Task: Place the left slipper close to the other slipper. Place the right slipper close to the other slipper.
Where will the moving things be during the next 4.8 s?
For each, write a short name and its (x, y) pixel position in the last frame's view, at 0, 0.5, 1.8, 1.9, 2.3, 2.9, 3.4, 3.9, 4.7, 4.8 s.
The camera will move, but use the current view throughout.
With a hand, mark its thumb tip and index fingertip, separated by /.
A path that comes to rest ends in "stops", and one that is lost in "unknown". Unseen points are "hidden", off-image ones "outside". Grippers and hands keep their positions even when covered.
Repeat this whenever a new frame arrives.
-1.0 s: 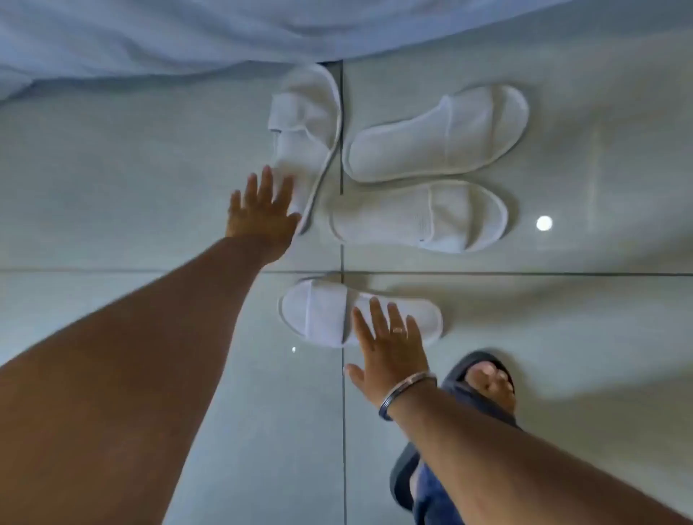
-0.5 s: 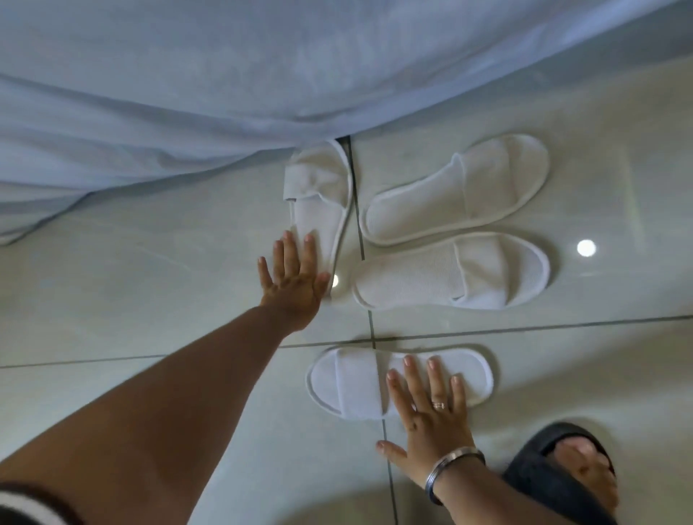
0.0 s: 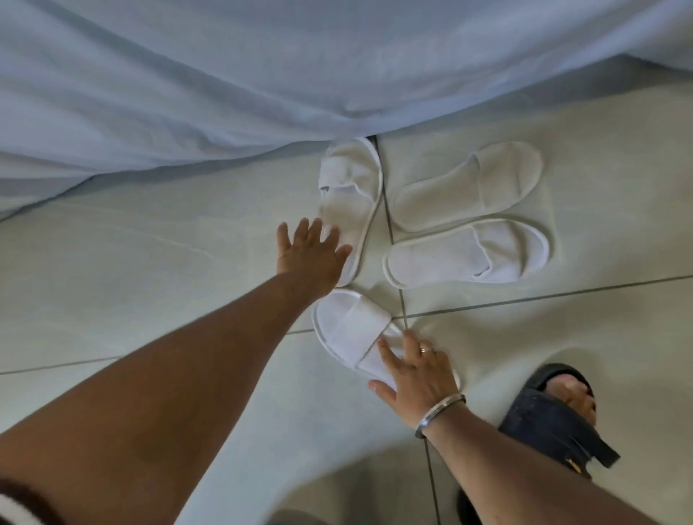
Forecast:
white open-toe slipper: (349, 208) (334, 206) (301, 260) (301, 259) (303, 259) (234, 246) (216, 243) (169, 269) (164, 277) (164, 277)
white open-toe slipper: (381, 346) (356, 311) (247, 274) (247, 271) (242, 279) (302, 275) (288, 270) (221, 260) (221, 266) (221, 266)
left hand: (344, 247)/(334, 220) (351, 353)/(337, 313) (255, 285)/(242, 240) (251, 261)/(238, 220) (243, 224)/(282, 206) (219, 333)/(236, 301) (226, 296)/(226, 262) (175, 321)/(160, 278) (216, 310)/(181, 260) (276, 278)/(258, 234)
right hand: (377, 395)/(390, 349) (327, 250)/(316, 222) (311, 330)/(301, 284) (302, 334)/(292, 292) (260, 366)/(263, 321) (298, 267)/(288, 230) (308, 315)/(290, 272) (232, 306)/(216, 263) (350, 255)/(335, 207) (440, 221)/(428, 178)

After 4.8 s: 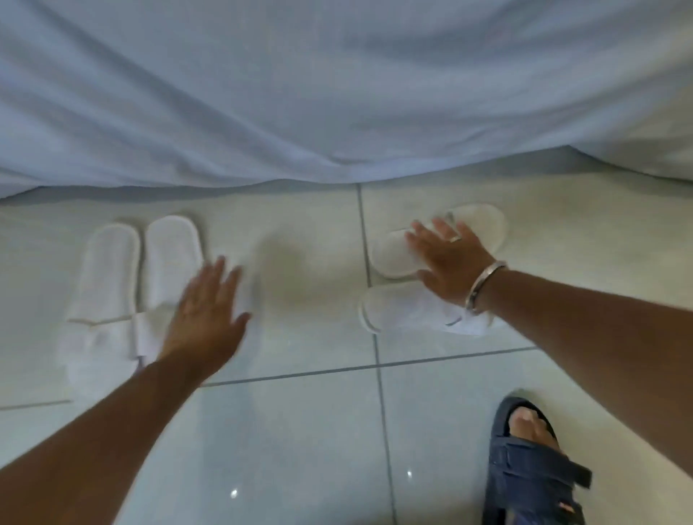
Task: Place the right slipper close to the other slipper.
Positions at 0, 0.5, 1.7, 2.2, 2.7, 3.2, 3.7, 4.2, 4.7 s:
white open-toe slipper: (436, 242) (429, 240) (582, 300) (567, 378) (455, 397) (443, 269) (474, 265) (523, 273) (528, 268)
white open-toe slipper: (426, 308) (451, 293) (543, 246) (536, 263) (536, 263) (536, 263) (565, 273) (602, 279) (604, 272)
left hand: (245, 317)/(231, 268) (425, 339)/(434, 314) (512, 281)/(503, 246) (477, 287)/(467, 246) (426, 297)/(421, 260) (427, 290)/(420, 250) (495, 320)/(490, 268) (549, 337)/(535, 283) (555, 328)/(541, 274)
right hand: (419, 270)/(409, 228) (492, 251)/(469, 229) (595, 380)/(598, 342) (590, 475)/(590, 426) (492, 489)/(485, 435) (454, 332)/(466, 289) (546, 331)/(549, 297) (585, 346)/(585, 314) (584, 335)/(588, 304)

